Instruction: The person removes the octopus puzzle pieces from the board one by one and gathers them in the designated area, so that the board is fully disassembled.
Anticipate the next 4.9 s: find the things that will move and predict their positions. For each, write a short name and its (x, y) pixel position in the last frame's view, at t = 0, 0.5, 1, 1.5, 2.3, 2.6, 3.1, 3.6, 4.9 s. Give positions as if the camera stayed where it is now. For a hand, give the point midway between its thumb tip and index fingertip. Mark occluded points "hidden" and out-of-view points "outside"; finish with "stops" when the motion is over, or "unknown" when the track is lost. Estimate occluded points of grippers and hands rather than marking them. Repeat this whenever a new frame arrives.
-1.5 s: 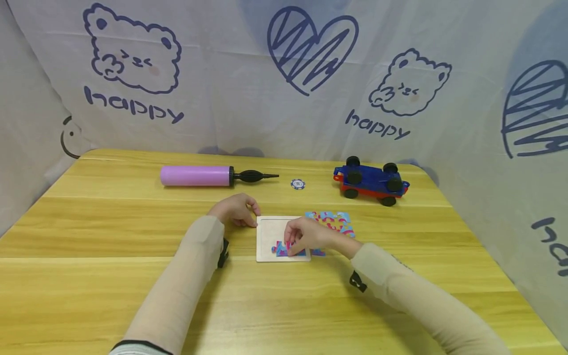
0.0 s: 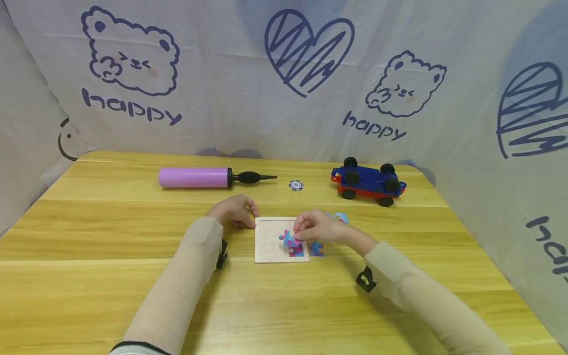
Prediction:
blue and pink puzzle piece: (290, 241) (307, 240) (324, 239) (334, 247) (335, 250) stops
right hand: (294, 233) (310, 233) (326, 232) (336, 239) (336, 241) (335, 238) (329, 235) (315, 233) (294, 242)

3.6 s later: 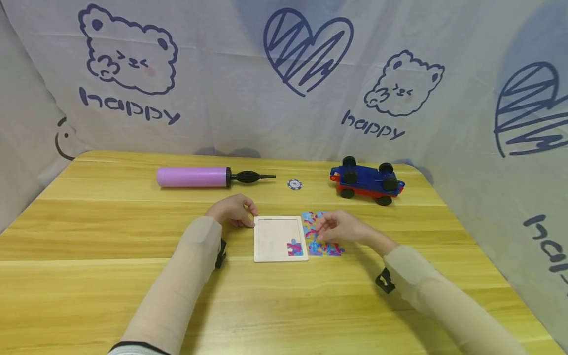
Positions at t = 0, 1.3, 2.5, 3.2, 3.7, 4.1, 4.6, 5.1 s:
magenta and blue corner puzzle piece: (295, 248) (295, 248) (296, 247) (296, 250) (300, 247) (312, 243) (334, 239) hidden
right hand: (314, 232) (293, 242) (295, 242) (294, 239) (296, 235) (307, 231) (328, 227) unknown

